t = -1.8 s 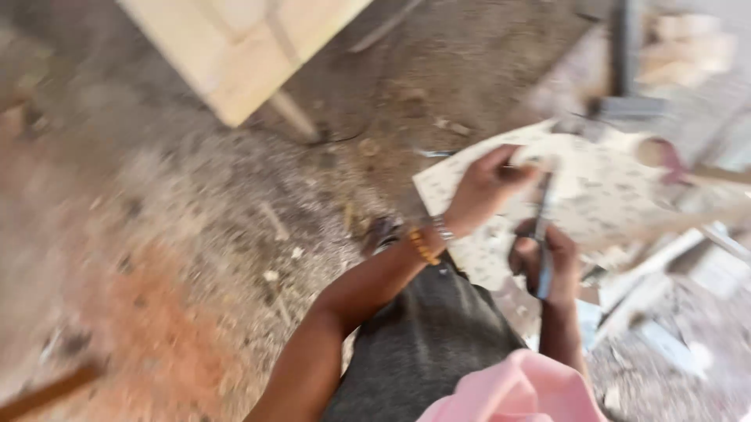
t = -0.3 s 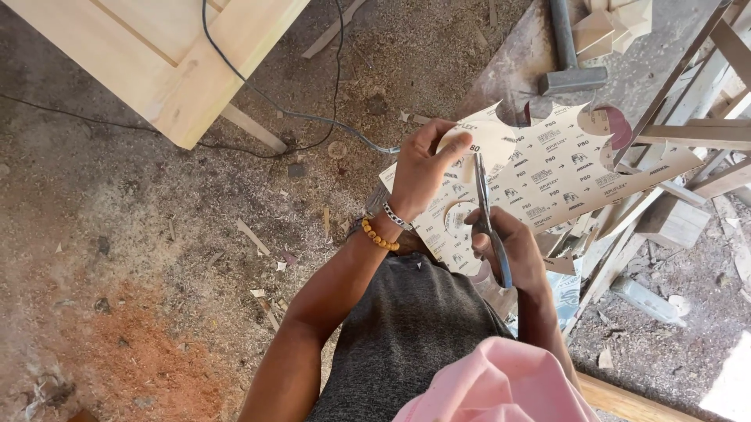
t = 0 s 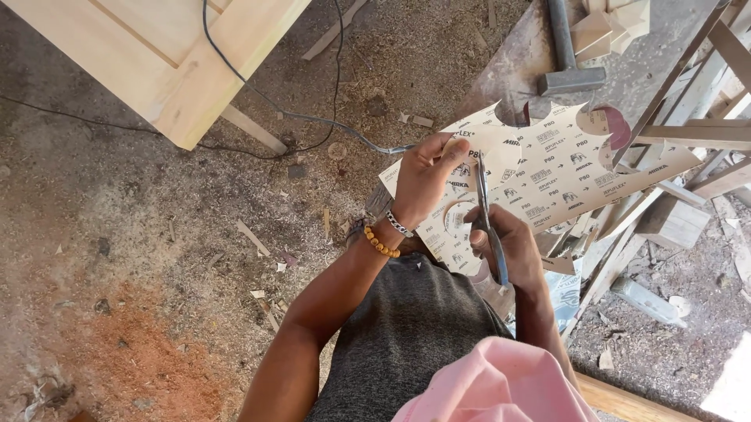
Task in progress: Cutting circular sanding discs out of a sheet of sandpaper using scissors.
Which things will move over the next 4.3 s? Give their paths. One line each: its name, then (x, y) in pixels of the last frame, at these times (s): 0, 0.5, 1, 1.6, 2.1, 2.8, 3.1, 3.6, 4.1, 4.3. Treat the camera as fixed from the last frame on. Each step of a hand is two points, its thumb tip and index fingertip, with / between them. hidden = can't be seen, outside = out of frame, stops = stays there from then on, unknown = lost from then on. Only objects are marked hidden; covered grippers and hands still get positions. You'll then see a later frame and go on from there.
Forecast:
maroon sanding disc with printed back: (483, 155) (482, 159) (471, 148) (475, 157) (474, 157) (475, 161) (477, 163) (477, 169) (460, 152) (464, 154)
left hand: (465, 146)/(470, 151) (468, 147)/(469, 144) (463, 146)/(459, 133) (462, 145)/(459, 151) (458, 147)/(462, 148) (458, 152)/(463, 152) (456, 155)/(459, 156) (464, 150)/(463, 154) (458, 149)/(447, 132) (455, 142)/(460, 136)
right hand: (470, 232)/(468, 222) (464, 239)/(467, 226) (472, 244)/(466, 225) (467, 229)/(467, 222) (458, 227)/(471, 220) (457, 229)/(469, 222) (471, 235)/(470, 223) (468, 242)/(473, 232) (471, 248)/(464, 231) (466, 238)/(463, 225)

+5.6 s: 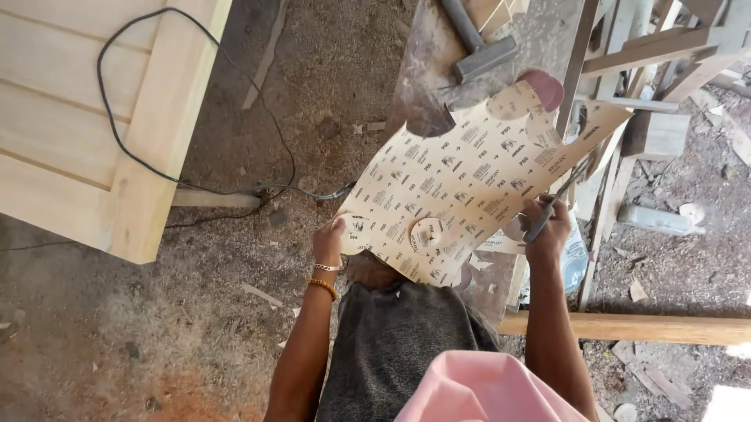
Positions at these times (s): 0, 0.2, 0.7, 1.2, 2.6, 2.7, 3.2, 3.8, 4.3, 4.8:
metal scissors: (555, 199) (610, 176) (643, 134) (638, 134) hidden hidden (560, 39) (421, 31) (237, 22) (237, 22)
large printed sandpaper sheet: (469, 178) (481, 141) (515, 91) (558, 78) hidden hidden hidden hidden (159, 40) (159, 40)
maroon sanding disc with printed back: (352, 233) (338, 198) (379, 40) (462, 116) (402, 102) (408, 104) (427, 129) (409, 118) (113, 254) (236, 236)
cream P80 printed sanding disc: (427, 233) (437, 207) (480, 103) (501, 88) (427, 35) (435, 35) (458, 64) (441, 52) (113, 216) (135, 310)
left hand: (344, 217)/(343, 217) (326, 176)/(328, 188) (382, 12)/(370, 28) (477, 106)/(472, 95) (391, 91)/(391, 94) (401, 83)/(401, 87) (424, 105)/(422, 112) (398, 104)/(399, 114) (110, 240)/(123, 238) (140, 317)/(162, 308)
right hand: (532, 198)/(541, 195) (574, 175)/(587, 174) (609, 120)/(621, 122) (616, 118)/(624, 121) (628, 10)/(633, 7) (621, 16)/(628, 12) (563, 37)/(571, 39) (540, 105)/(531, 109) (356, 321)/(349, 313) (349, 364)/(346, 355)

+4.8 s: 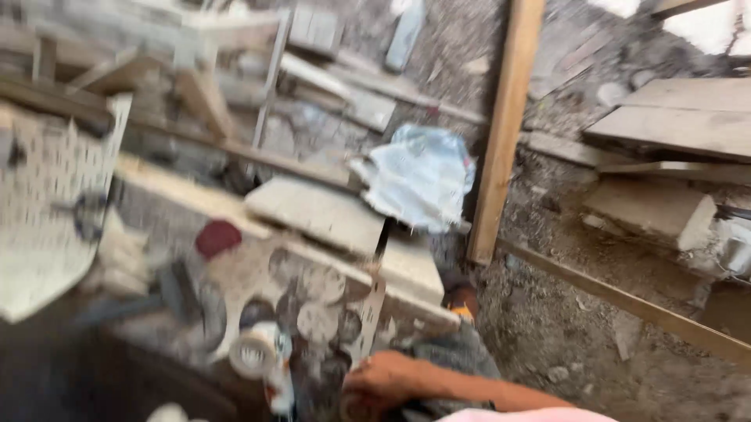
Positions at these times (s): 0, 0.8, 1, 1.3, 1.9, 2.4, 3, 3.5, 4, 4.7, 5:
maroon sanding disc with printed back: (194, 345) (335, 270) (325, 271) (361, 256) (383, 248) (359, 251) (373, 240) (373, 240) (373, 240) (378, 262) (380, 248)
cream P80 printed sanding disc: (168, 414) (347, 217) (341, 216) (383, 198) (402, 186) (405, 180) stops
maroon sanding disc with printed back: (323, 282) (478, 166) (485, 167) (451, 199) (439, 195) (468, 221) (468, 222) (465, 209) (456, 214) stops
white and orange angle grinder: (275, 377) (275, 377) (275, 377) (275, 377) (275, 377) (275, 377) (275, 377) (275, 377) (339, 229) (317, 264) (336, 274)
round beige backing pad: (382, 294) (382, 294) (382, 294) hidden hidden hidden (368, 224) (368, 244) (365, 282) stops
round beige backing pad: (255, 354) (255, 354) (255, 354) (255, 354) (255, 354) (255, 354) (255, 354) (255, 354) (423, 150) (317, 192) (333, 206)
left hand: (180, 400)/(194, 384) (325, 236)/(332, 228) (325, 236)/(332, 229) (363, 218)/(368, 212) (386, 203)/(390, 195) (366, 221)/(376, 221) (359, 218)/(362, 204) (366, 229)/(355, 211) (385, 176)/(372, 137) (351, 262)/(332, 255) (366, 276)/(348, 267)
right hand: (355, 402)/(352, 392) (476, 163)/(514, 134) (492, 160)/(515, 150) (461, 197)/(464, 187) (439, 198)/(473, 173) (484, 204)/(488, 196) (483, 209)/(487, 197) (486, 181)/(511, 154) (460, 114)/(460, 102) (405, 235)/(409, 196) (406, 227)/(408, 202)

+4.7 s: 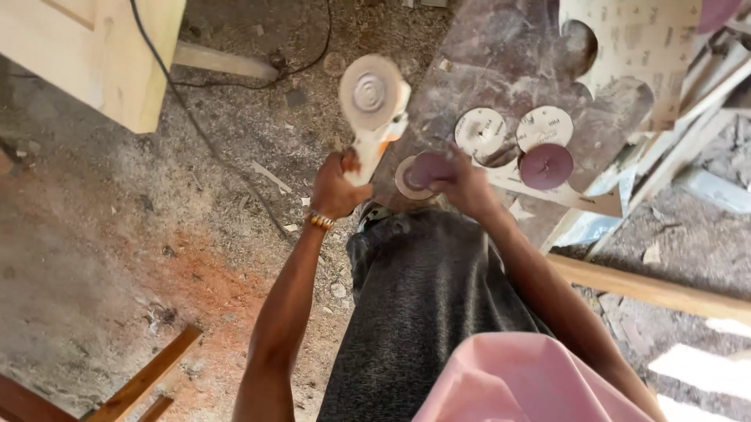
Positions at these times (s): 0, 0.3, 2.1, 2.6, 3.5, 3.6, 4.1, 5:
maroon sanding disc with printed back: (432, 172) (431, 164) hidden hidden (540, 85) stops
white and orange angle grinder: (366, 150) (372, 174) (431, 181) (436, 169) (409, 156) (409, 154) (407, 151) (401, 139)
round beige backing pad: (370, 93) (378, 122) hidden hidden (318, 175) (405, 132) (361, 141) (430, 129)
left hand: (367, 184)/(352, 168) (373, 206)/(358, 190) (469, 176)/(449, 124) (483, 158)/(463, 118) (438, 139)/(435, 114) (436, 136)/(433, 116) (429, 127)/(423, 106) (422, 145)/(393, 112)

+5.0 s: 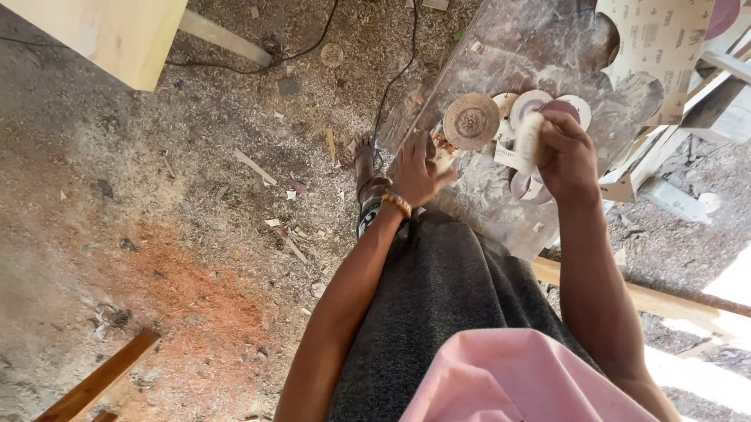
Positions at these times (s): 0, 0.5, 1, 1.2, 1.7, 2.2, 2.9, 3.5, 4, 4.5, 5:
maroon sanding disc with printed back: (560, 117) (560, 117) (560, 117) (560, 117) (573, 121) (588, 122) (539, 179) (526, 195) (549, 196) stops
white and orange angle grinder: (440, 155) (461, 150) (480, 148) stops
round beige backing pad: (530, 108) (530, 108) (530, 108) (530, 108) (530, 108) (530, 108) (530, 108) (530, 108) (530, 108) (529, 133) (524, 144)
round beige backing pad: (528, 143) (484, 195) (471, 192) (454, 177) (456, 177) (464, 177) (468, 181) (448, 143) (468, 191) (438, 203) (451, 194)
left hand: (448, 165)/(422, 129) (460, 176)/(429, 136) (462, 188)/(453, 168) (447, 177)/(437, 162) (442, 175)/(434, 161) (447, 176)/(446, 162) (454, 171)/(451, 160) (446, 110)/(440, 108) (459, 178)/(457, 168) (428, 195)/(419, 182) (436, 189)/(432, 173)
right hand: (543, 124)/(536, 117) (502, 193)/(498, 189) (501, 188)/(490, 189) (542, 185)/(547, 185) (541, 137)/(591, 119) (550, 138)/(607, 118) (523, 180)/(520, 180) (499, 195)/(505, 195) (530, 154)/(549, 158) (539, 143)/(566, 136) (535, 149)/(545, 144)

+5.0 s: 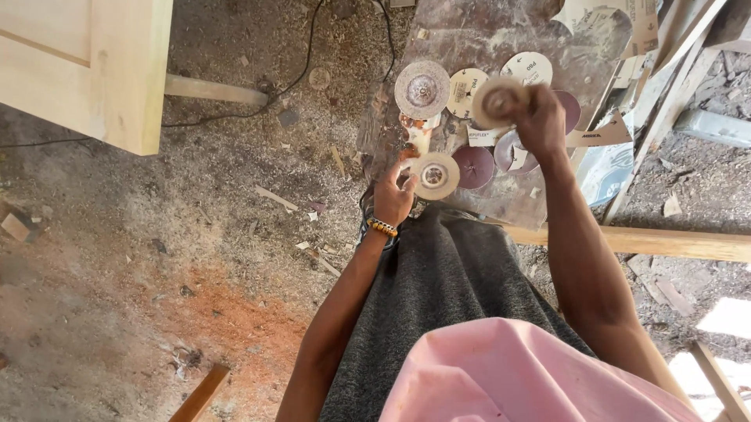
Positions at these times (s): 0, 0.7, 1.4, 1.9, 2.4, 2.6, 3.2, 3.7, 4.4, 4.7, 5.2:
maroon sanding disc with printed back: (474, 166) (474, 166) (487, 165) (422, 140) (424, 119) (430, 79) (432, 44) stops
round beige backing pad: (499, 103) (464, 178) (482, 190) (487, 170) stops
round beige backing pad: (434, 176) (432, 159) hidden hidden hidden hidden hidden hidden hidden hidden hidden
left hand: (417, 175)/(410, 161) (438, 165)/(438, 150) (470, 183)/(456, 150) (421, 137)/(417, 128) (432, 127)/(420, 113) (439, 98)/(425, 80) (443, 98)/(429, 77) (447, 103)/(434, 77) (444, 121)/(446, 84) (444, 116)/(454, 85) (446, 114)/(449, 82)
right hand: (507, 106)/(518, 98) (490, 182)/(483, 174) (491, 195)/(505, 187) (500, 168)/(516, 162) (453, 123)/(464, 113) (461, 93)/(475, 76) (462, 94)/(478, 81) (458, 99)/(474, 75) (451, 109)/(464, 89) (451, 107)/(463, 87) (457, 107)/(469, 95)

